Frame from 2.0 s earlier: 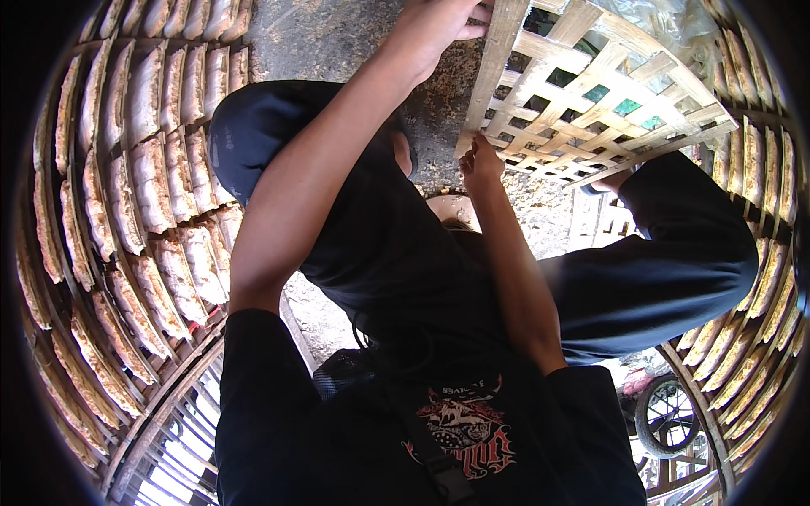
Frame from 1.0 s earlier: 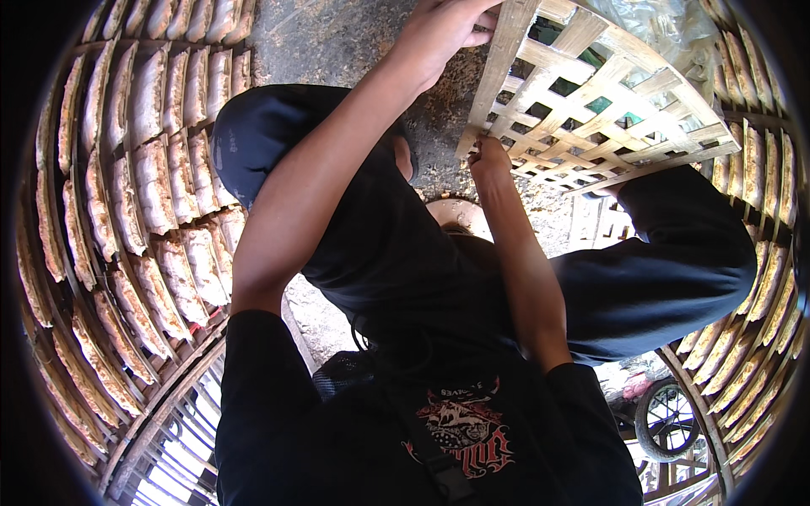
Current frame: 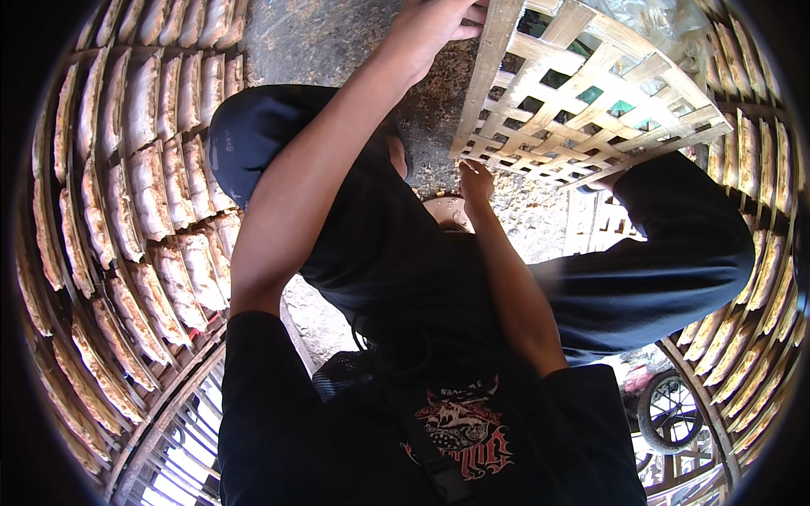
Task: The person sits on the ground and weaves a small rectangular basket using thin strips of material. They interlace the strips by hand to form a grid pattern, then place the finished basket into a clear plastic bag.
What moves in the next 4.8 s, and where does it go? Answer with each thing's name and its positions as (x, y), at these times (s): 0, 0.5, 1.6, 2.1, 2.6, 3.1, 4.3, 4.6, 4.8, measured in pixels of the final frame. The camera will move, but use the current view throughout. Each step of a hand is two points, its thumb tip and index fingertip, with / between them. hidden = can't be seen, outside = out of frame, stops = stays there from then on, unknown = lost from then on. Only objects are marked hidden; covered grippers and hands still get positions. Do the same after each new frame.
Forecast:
left hand: outside outside outside outside outside/(500, 1) outside/(506, 5) outside/(505, 4) outside/(503, 1) outside/(486, 4)
right hand: (459, 165)/(464, 160) (461, 154)/(470, 145) (467, 151)/(469, 146) (459, 181)/(468, 185) (477, 196)/(485, 198) (501, 174)/(497, 188) (496, 169)/(496, 171) (490, 189)/(496, 187) (524, 185)/(534, 186)

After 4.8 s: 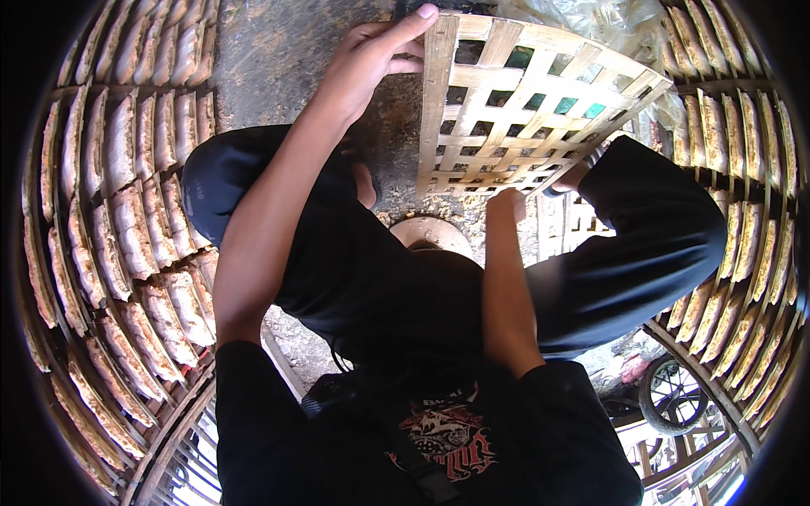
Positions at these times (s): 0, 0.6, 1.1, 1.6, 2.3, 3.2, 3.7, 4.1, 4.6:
left hand: (414, 15)/(430, 29) (452, 33)/(453, 39) (475, 56)/(475, 41) (470, 55)/(469, 41) (469, 53)/(470, 41) (465, 55)/(465, 42) (465, 55)/(466, 43) (437, 32)/(443, 26) (424, 25)/(431, 19)
right hand: (492, 197)/(502, 197) (623, 144)/(631, 145) (598, 141)/(618, 139) (596, 137)/(607, 137) (599, 143)/(614, 139) (599, 142)/(612, 137) (574, 166)/(595, 157) (569, 178)/(572, 175) (557, 179)/(581, 140)

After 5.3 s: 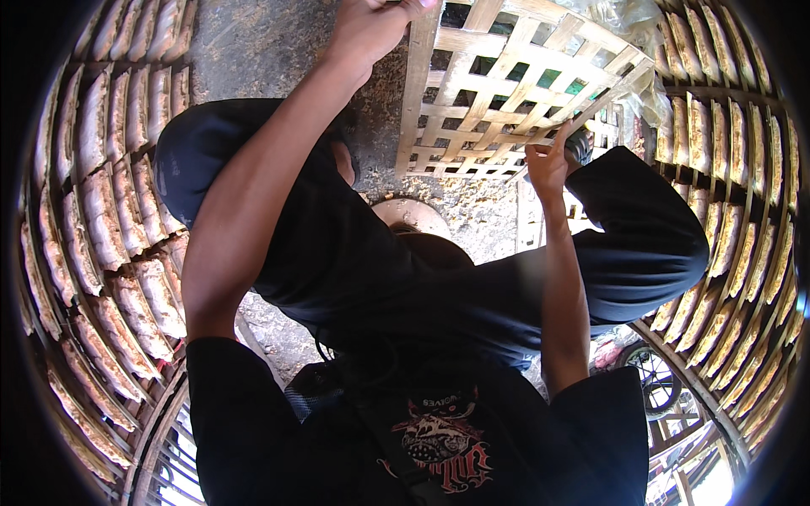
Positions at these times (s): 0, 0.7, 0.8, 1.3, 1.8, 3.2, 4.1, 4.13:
left hand: outside (427, 1)/outside (427, 1)/outside (409, 1)/outside outside (409, 1)/outside stops
right hand: (529, 147)/(568, 123) (528, 143)/(566, 123) (527, 142)/(565, 124) (534, 139)/(551, 133) (551, 130)/(570, 130) (563, 126)/(566, 128) (558, 133)/(563, 130) (557, 133)/(563, 129)

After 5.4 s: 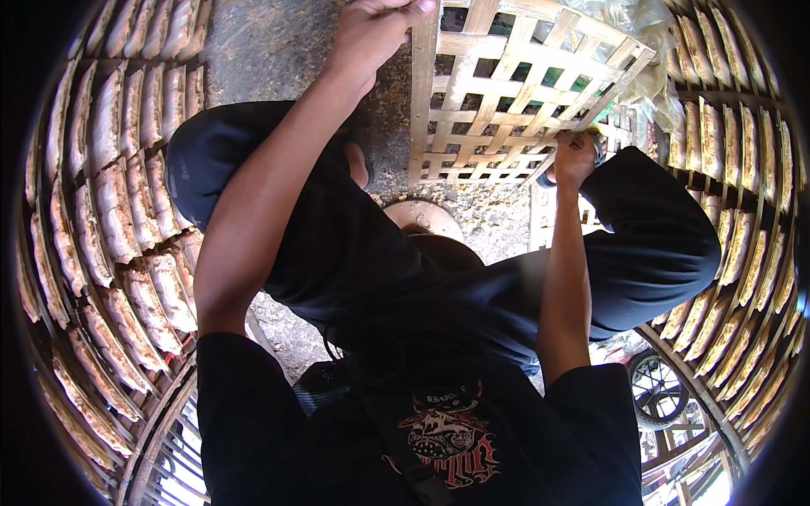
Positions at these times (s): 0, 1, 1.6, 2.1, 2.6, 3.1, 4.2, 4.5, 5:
right hand: (564, 131)/(572, 135) (571, 134)/(577, 133) (550, 161)/(572, 163) (548, 146)/(562, 149) (543, 152)/(557, 149) (574, 148)/(582, 142) (531, 166)/(570, 150) (527, 161)/(563, 146) (521, 175)/(551, 156)

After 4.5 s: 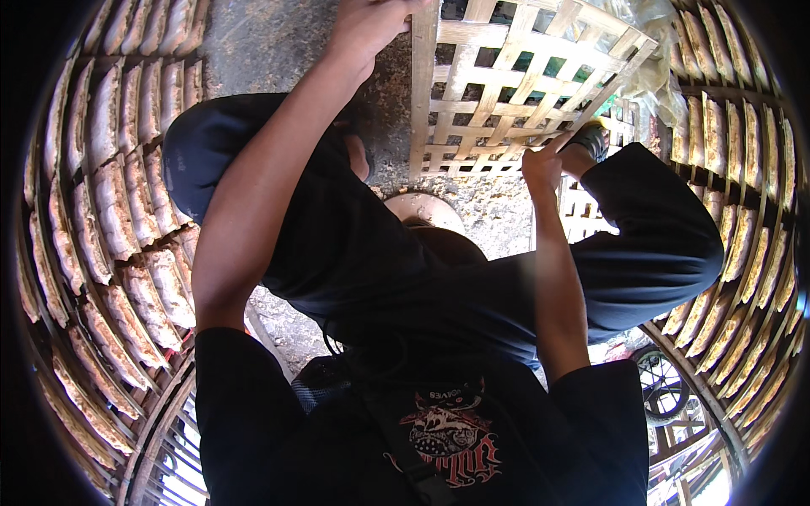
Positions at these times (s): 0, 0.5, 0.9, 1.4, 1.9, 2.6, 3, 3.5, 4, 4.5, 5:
woven bamboo lattice tray: (511, 91) (515, 94) (514, 94) (515, 93) (515, 91) (549, 210) (518, 150) (489, 37) (454, 53) (447, 67) (471, 37)
right hand: (529, 154)/(566, 139) (523, 167)/(554, 149) (521, 171)/(534, 163) (520, 171)/(530, 175) (606, 135)/(589, 140) (672, 214)/(652, 202) (675, 224)/(660, 194) (626, 110)/(611, 68) (556, 138)/(561, 95) (542, 145)/(546, 109) (536, 147)/(548, 114)

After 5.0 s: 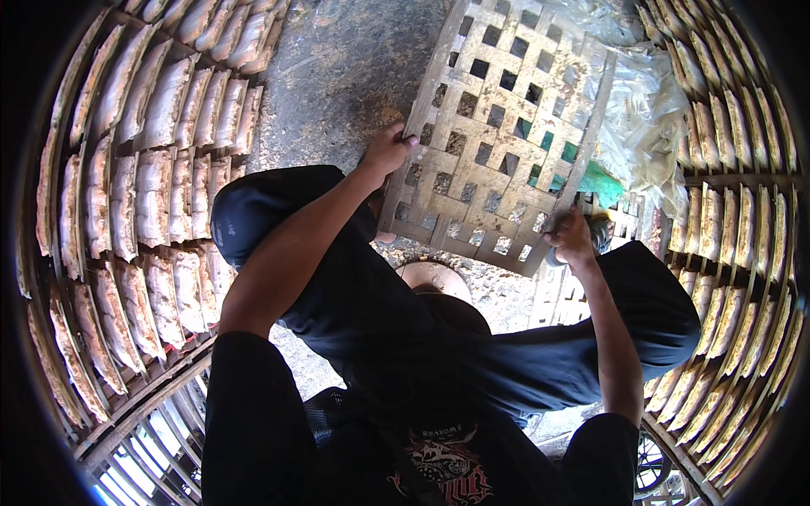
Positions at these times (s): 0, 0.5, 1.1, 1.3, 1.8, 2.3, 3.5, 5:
woven bamboo lattice tray: (504, 129) (523, 110) (503, 142) (512, 152) stops
left hand: (417, 139)/(415, 138) (378, 52)/(414, 78) (395, 74)/(412, 84) (423, 91)/(440, 95) (429, 90)/(442, 101) (430, 90)/(443, 105) (432, 93)/(442, 100) (435, 93)/(449, 100)
right hand: (545, 233)/(559, 204) (563, 220)/(581, 195) (557, 228)/(561, 219) (502, 249)/(503, 247) (432, 162)/(441, 142) (433, 149)/(434, 149) (439, 154)/(441, 157) (439, 150)/(441, 148)

